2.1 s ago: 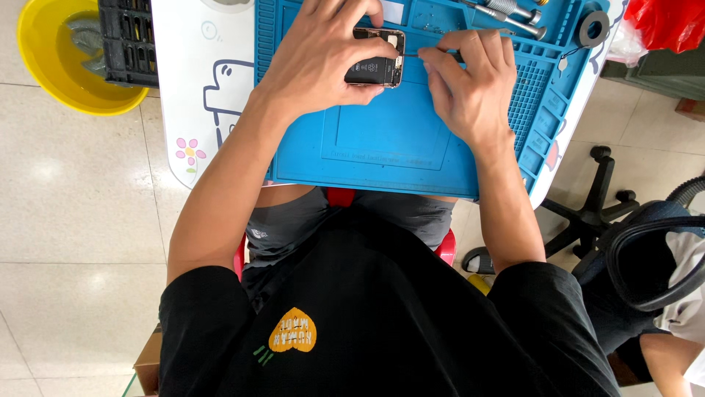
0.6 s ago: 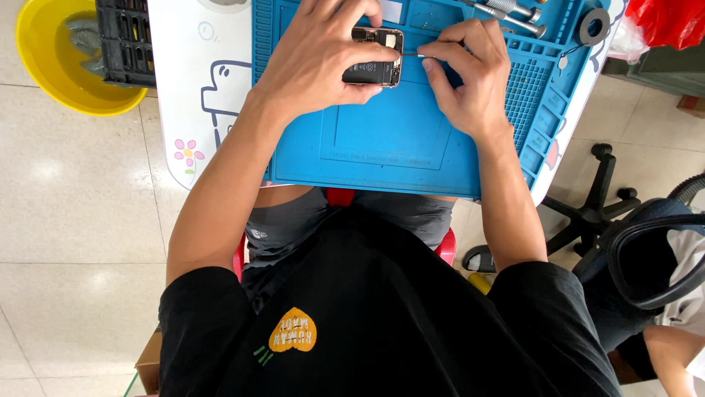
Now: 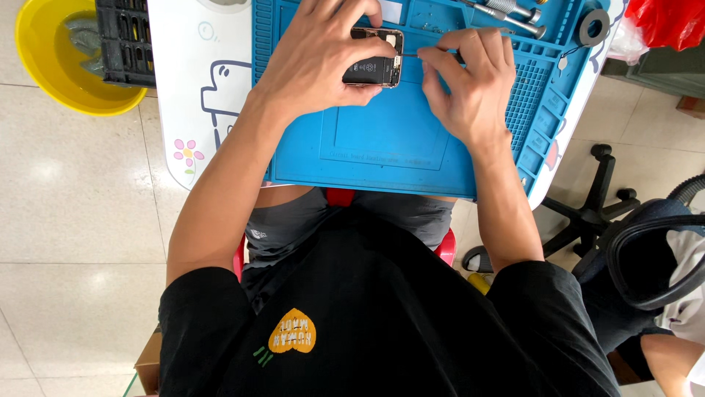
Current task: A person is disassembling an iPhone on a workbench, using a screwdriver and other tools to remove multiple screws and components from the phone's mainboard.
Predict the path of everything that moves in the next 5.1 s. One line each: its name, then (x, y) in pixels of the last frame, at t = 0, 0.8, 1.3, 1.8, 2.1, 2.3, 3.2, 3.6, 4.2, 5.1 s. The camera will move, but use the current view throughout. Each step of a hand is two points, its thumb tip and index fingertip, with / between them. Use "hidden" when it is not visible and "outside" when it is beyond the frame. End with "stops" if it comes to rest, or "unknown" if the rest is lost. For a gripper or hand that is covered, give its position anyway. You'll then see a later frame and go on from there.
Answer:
teal precision screwdriver: (447, 54) (445, 54) (450, 53) (450, 55) (450, 53) (450, 53) (475, 25) (486, 28) (474, 41) (484, 42)
left hand: (381, 76)/(388, 55) (380, 76)/(388, 57) (379, 75)/(389, 47) (381, 79)/(384, 41) (378, 82)/(386, 40) (377, 81)/(386, 41) (379, 81)/(385, 42) (380, 83)/(384, 39) (388, 80)/(384, 30) (440, 4)/(432, 14)
right hand: (424, 50)/(422, 53) (423, 53)/(419, 53) (424, 51)/(422, 50) (426, 51)/(423, 53) (426, 49)/(423, 52) (426, 48)/(423, 52) (454, 22)/(455, 17) (464, 22)/(466, 17) (469, 28)/(466, 31) (471, 28)/(474, 29)

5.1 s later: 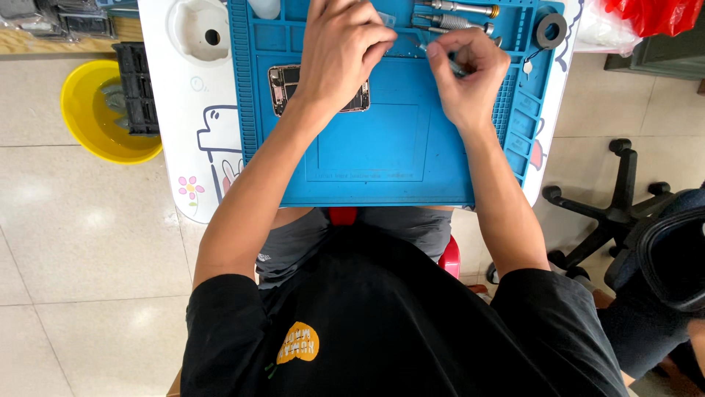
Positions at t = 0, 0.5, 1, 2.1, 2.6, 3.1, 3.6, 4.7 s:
teal precision screwdriver: (443, 60) (457, 44) (438, 51) (407, 31) (407, 32) (425, 19) (445, 23) (463, 15)
left hand: (397, 32)/(393, 42) (361, 43)/(366, 39) (354, 80)/(342, 54) (344, 65)/(340, 53) (344, 67)/(338, 52) (338, 62)/(336, 48) stops
right hand: (428, 49)/(433, 49) (458, 35)/(451, 40) (436, 48)/(442, 49) (397, 25)/(396, 37) (399, 22)/(396, 36) (418, 11)/(415, 20) (444, 20)/(435, 28) (460, 13)/(455, 29)

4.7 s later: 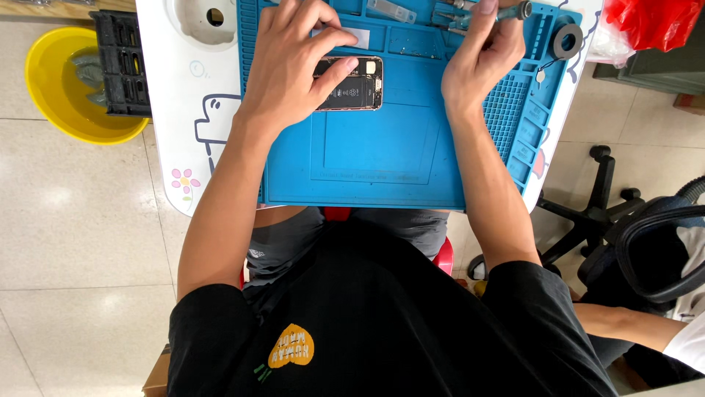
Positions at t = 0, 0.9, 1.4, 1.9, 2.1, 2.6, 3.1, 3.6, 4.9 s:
teal precision screwdriver: (487, 17) (461, 44) (406, 124) (417, 111) (411, 118) (401, 130) (400, 130) (408, 125) (416, 68)
left hand: (358, 53)/(352, 41) (357, 114)/(357, 57) stops
right hand: (486, 14)/(475, 30) (451, 43)/(445, 35) (391, 113)/(398, 119) (398, 104)/(401, 99) (396, 106)/(398, 105) (384, 112)/(387, 113) (385, 114)/(387, 115) (385, 116)/(386, 116) (414, 72)/(447, 55)

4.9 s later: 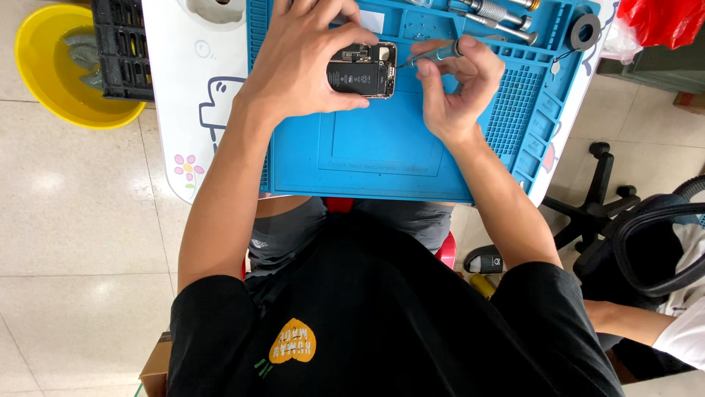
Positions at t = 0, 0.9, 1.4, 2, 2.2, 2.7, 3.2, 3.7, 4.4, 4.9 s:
teal precision screwdriver: (431, 56) (418, 63) (417, 64) (418, 64) (418, 64) (414, 66) (417, 67) (417, 64) (419, 59) (412, 63)
right hand: (428, 60)/(464, 43) (412, 65)/(440, 49) (413, 67)/(437, 51) (413, 68)/(438, 53) (412, 66)/(439, 51) (403, 71)/(435, 60) (407, 78)/(438, 60) (402, 82)/(435, 53) (413, 68)/(442, 49) (413, 66)/(426, 43)

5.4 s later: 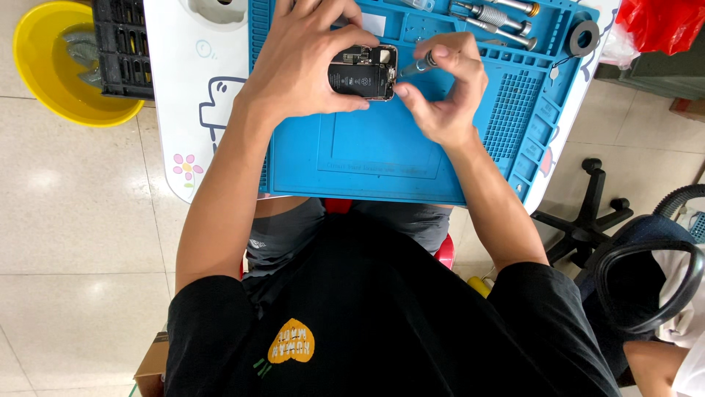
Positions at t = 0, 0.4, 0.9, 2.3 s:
right hand: (406, 82)/(433, 57) (405, 85)/(437, 58) (405, 71)/(440, 48) (413, 72)/(435, 36)

